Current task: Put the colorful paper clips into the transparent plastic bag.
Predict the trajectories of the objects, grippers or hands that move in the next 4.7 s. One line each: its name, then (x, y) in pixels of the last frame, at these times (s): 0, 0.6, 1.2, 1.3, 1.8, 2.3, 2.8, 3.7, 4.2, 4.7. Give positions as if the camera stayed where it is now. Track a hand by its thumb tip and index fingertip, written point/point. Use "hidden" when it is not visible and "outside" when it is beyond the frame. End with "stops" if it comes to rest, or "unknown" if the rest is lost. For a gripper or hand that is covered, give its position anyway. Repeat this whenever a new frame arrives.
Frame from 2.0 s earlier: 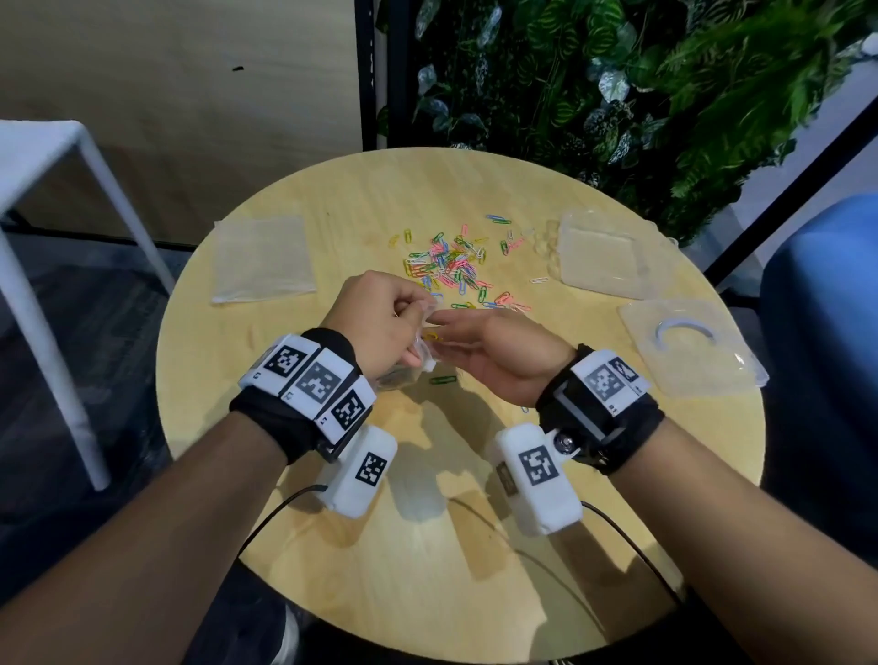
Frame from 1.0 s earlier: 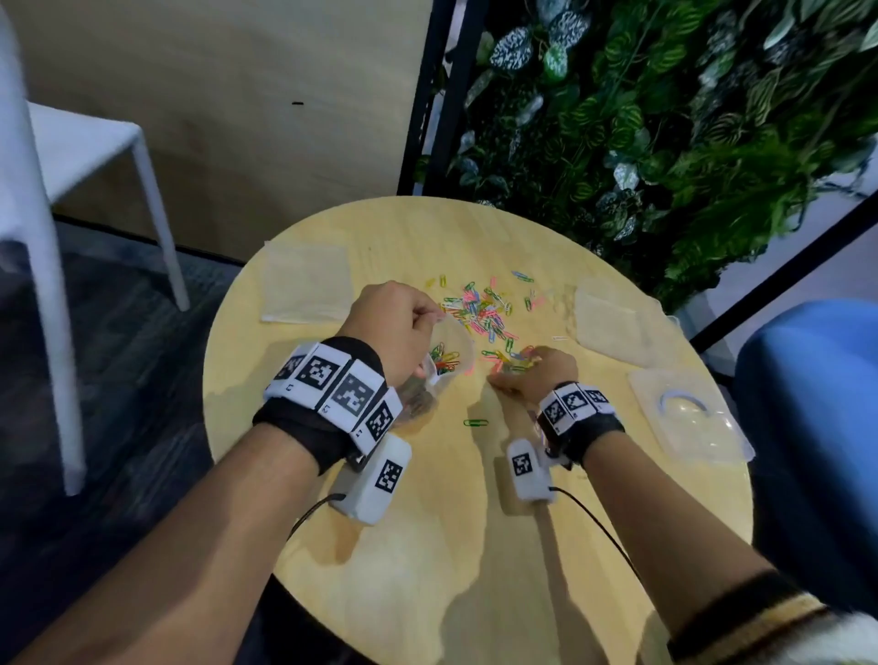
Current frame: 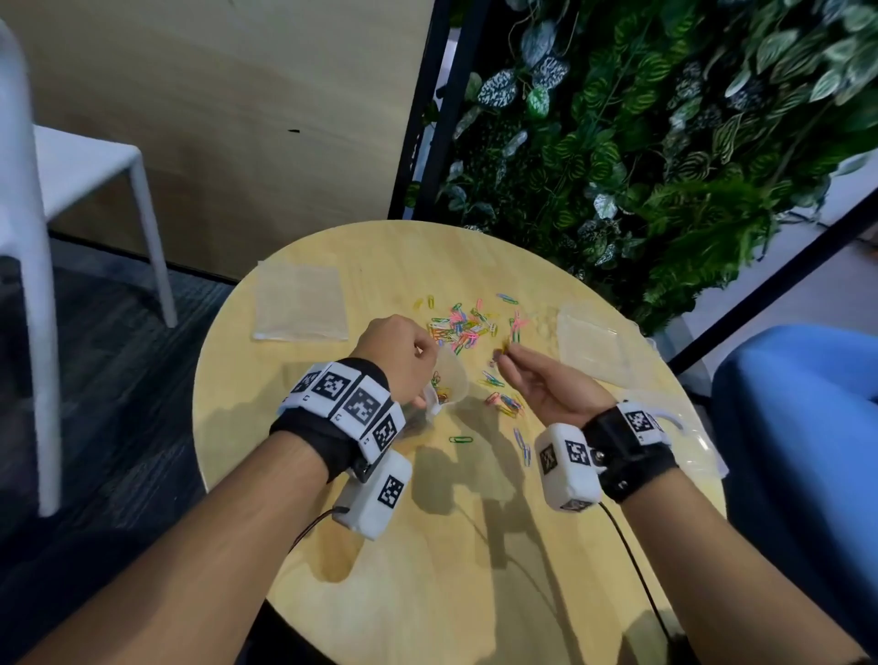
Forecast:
transparent zip bag with paper clips: (440, 385) (436, 391) (404, 384) (399, 378) (411, 381) (411, 391) (395, 368) (379, 359) (435, 374) (437, 387)
bunch of colorful paper clips: (469, 333) (456, 329) (456, 329) (456, 329) (456, 329) (456, 327) (451, 339) (445, 343) (462, 342) (460, 338)
left hand: (429, 341)/(430, 364) (430, 341)/(439, 362) (391, 325)/(408, 339) (386, 322)/(402, 336) (402, 321)/(417, 337) (411, 330)/(425, 348) (383, 308)/(400, 319) (365, 303)/(385, 314) (423, 333)/(434, 352) (443, 340)/(449, 355)
right hand: (511, 348)/(503, 348) (484, 376)/(459, 365) (484, 381)/(497, 398) (472, 365)/(489, 367) (483, 387)/(495, 389) (448, 356)/(434, 357) (469, 310)/(454, 304) (476, 330)/(469, 334) (489, 330)/(483, 326) (453, 374)/(449, 365)

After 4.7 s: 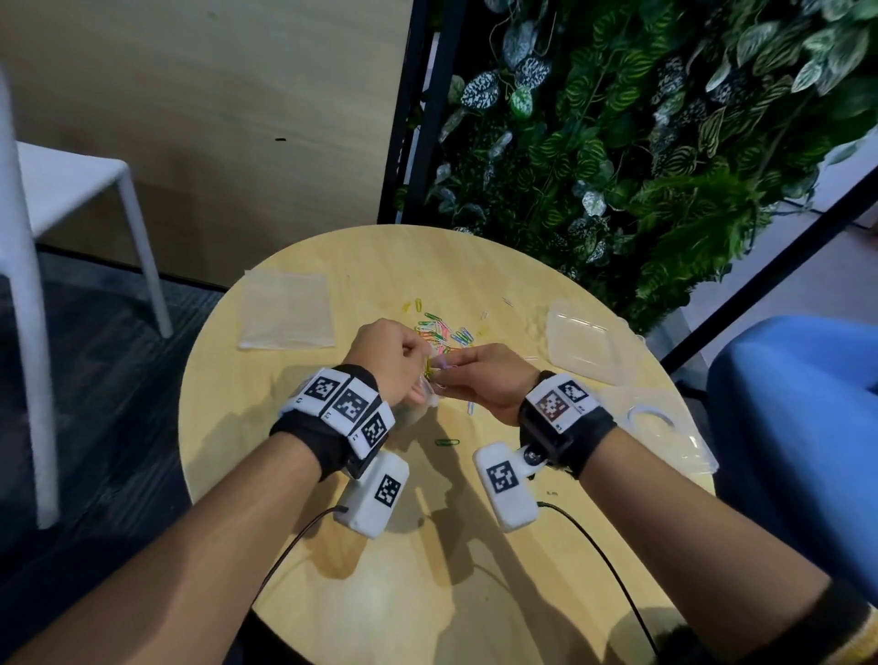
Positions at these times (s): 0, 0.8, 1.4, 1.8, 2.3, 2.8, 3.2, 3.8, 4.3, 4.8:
transparent zip bag with paper clips: (420, 392) (363, 367) (345, 362) (356, 364) (385, 377) (382, 389) (386, 389) (386, 375) (376, 364) (391, 376)
bunch of colorful paper clips: (442, 343) (431, 342) (427, 341) (428, 364) (459, 353) (406, 353) (427, 359) (452, 367) (452, 367) (443, 379)
left hand: (424, 345)/(431, 360) (352, 306)/(370, 314) (330, 307)/(351, 314) (346, 307)/(360, 317) (381, 323)/(394, 335) (384, 326)/(396, 334) (391, 327)/(402, 336) (376, 320)/(391, 327) (365, 311)/(381, 316) (387, 322)/(402, 333)
right hand: (436, 379)/(432, 369) (476, 297)/(481, 293) (429, 303)/(434, 292) (426, 346)/(426, 344) (482, 319)/(474, 320) (413, 350)/(394, 347) (403, 359)/(397, 357) (439, 318)/(423, 317) (456, 297)/(456, 289) (460, 394)/(457, 359)

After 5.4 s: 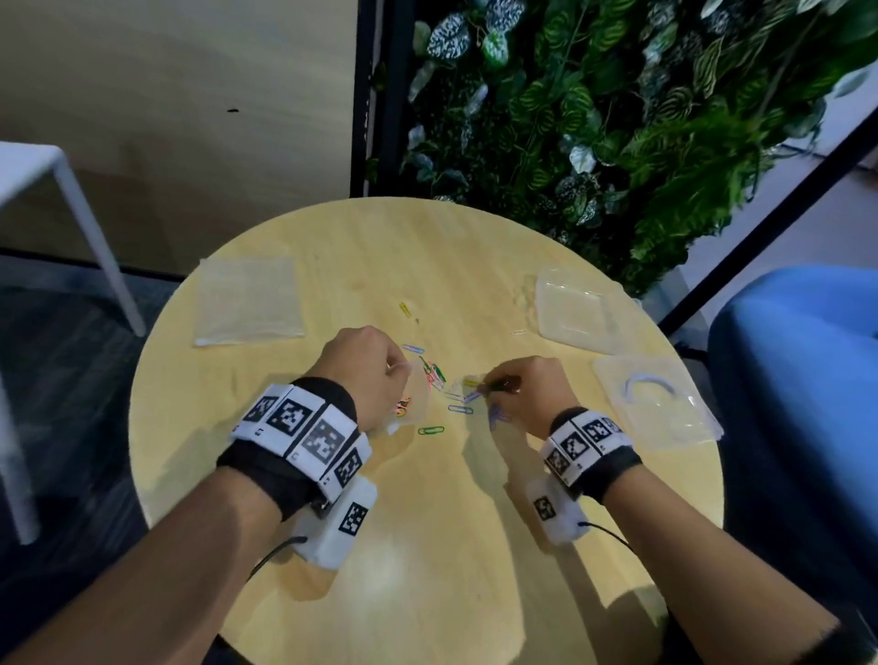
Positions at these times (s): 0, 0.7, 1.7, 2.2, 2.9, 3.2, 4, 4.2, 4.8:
transparent zip bag with paper clips: (405, 402) (415, 401) (399, 388) (359, 383) (360, 388) (371, 391) (311, 381) (289, 377) (316, 380)
bunch of colorful paper clips: (460, 388) (433, 374) (471, 401) (429, 380) (452, 407) (436, 411) (436, 411) (436, 411) (469, 419)
left hand: (404, 356)/(404, 373) (423, 344)/(432, 362) (390, 338)/(404, 342) (354, 323)/(368, 330) (348, 332)/(360, 345) (362, 333)/(372, 353) (294, 308)/(308, 319) (274, 311)/(291, 323) (304, 323)/(324, 332)
right hand: (497, 394)/(486, 386) (440, 384)/(421, 363) (500, 335)/(505, 315) (423, 418)/(454, 371) (476, 390)/(476, 391) (427, 338)/(417, 331) (417, 283)/(403, 285) (382, 303)/(395, 288) (406, 464)/(402, 414)

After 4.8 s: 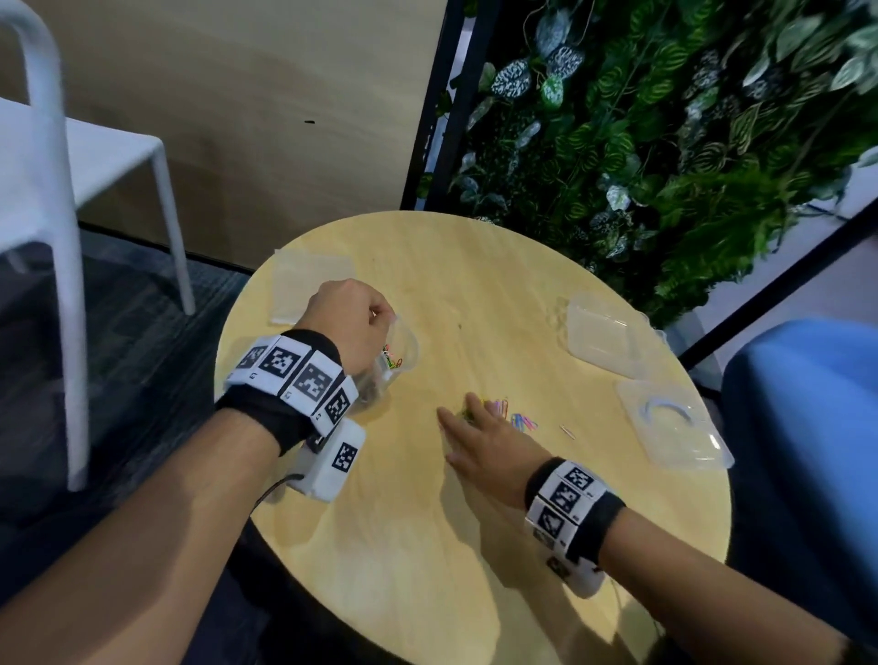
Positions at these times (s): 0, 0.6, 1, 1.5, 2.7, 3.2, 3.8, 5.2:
transparent zip bag with paper clips: (387, 362) (416, 377) (434, 384) (430, 390) (426, 385) (436, 390) (427, 389) (421, 387)
bunch of colorful paper clips: (508, 415) (508, 410) (468, 358) (451, 434) (487, 431) (484, 356) (483, 438) (495, 420)
left hand: (384, 311)/(397, 322) (413, 328)/(423, 341) (427, 330)/(438, 345) (435, 329)/(444, 345) (424, 328)/(435, 340) (434, 331)/(446, 346) (433, 331)/(439, 345) (419, 329)/(432, 344)
right hand: (447, 450)/(444, 406) (513, 412)/(510, 417) (475, 353)/(468, 348) (481, 377)/(435, 377) (507, 430)/(517, 440) (488, 344)/(476, 344) (450, 354)/(442, 358) (498, 404)/(499, 405)

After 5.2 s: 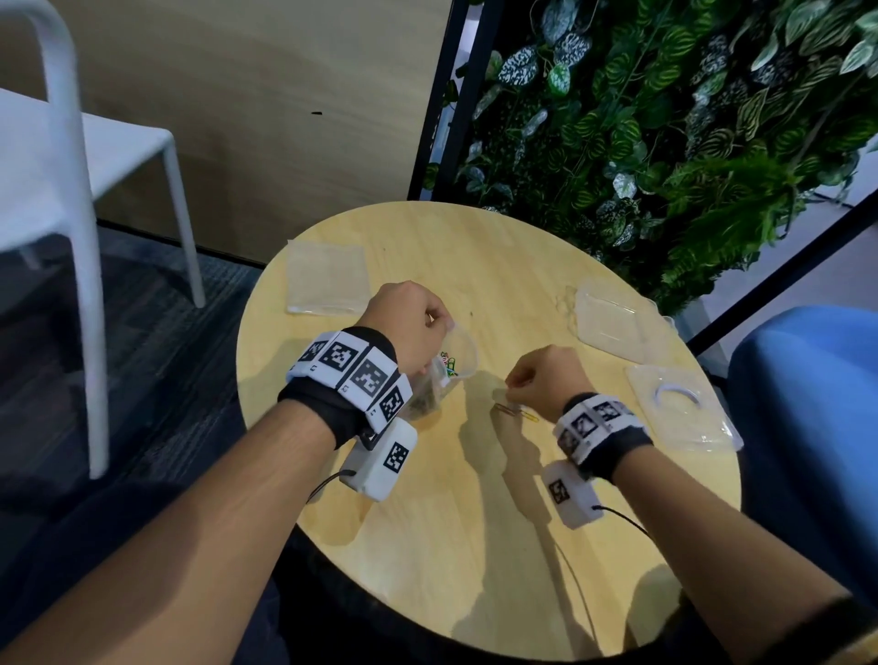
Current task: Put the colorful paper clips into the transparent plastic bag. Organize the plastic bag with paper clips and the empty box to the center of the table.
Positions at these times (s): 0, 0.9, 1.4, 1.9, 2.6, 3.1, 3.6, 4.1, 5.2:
transparent zip bag with paper clips: (442, 370) (439, 368) (436, 366) (439, 368) (444, 363) (454, 395) (458, 387) (459, 361) (459, 361)
bunch of colorful paper clips: (510, 404) hidden hidden (442, 362) (449, 386) (454, 405) (457, 405) (458, 372) (458, 372)
flat empty plastic bag: (328, 277) (328, 277) (328, 277) (328, 277) (328, 277) (328, 277) (328, 277) (341, 269) (611, 400)
clear plastic box: (617, 324) (617, 324) (617, 324) (617, 324) (617, 324) (617, 324) (617, 324) (616, 314) (560, 416)
left hand: (439, 314)/(451, 329) (429, 308)/(445, 323) (430, 308)/(443, 320) (434, 307)/(448, 321) (438, 300)/(451, 285) (498, 337)/(500, 332) (434, 325)/(425, 334) (371, 313)/(363, 290) (603, 377)/(598, 374)
right hand: (514, 389)/(514, 390) (506, 423)/(492, 419) (507, 401)/(503, 405) (513, 349)/(513, 341) (466, 378)/(484, 338) (496, 351)/(515, 340) (510, 361)/(554, 368) (616, 350)/(624, 327) (600, 405)/(607, 359)

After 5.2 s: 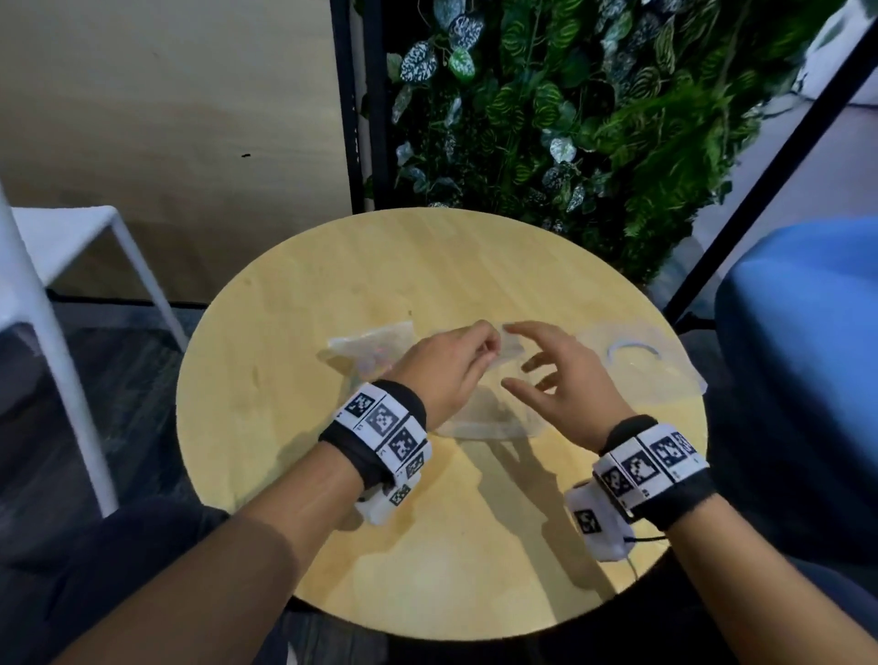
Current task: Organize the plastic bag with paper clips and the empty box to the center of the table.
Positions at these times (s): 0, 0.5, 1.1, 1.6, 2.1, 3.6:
flat empty plastic bag: (487, 373) (510, 385) (495, 389) stops
clear box lid with handle: (642, 362) (623, 361) (643, 330) (484, 358) (496, 366) (499, 372)
left hand: (493, 352)/(493, 349) (479, 372)/(489, 364) (467, 378)/(463, 343) (414, 364)/(421, 352) (458, 376)/(439, 353) (450, 365)/(441, 375)
right hand: (503, 379)/(504, 332) (612, 343)/(622, 329) (672, 310)/(700, 292) (544, 344)/(549, 329) (540, 358)/(559, 347) (545, 374)/(556, 377)

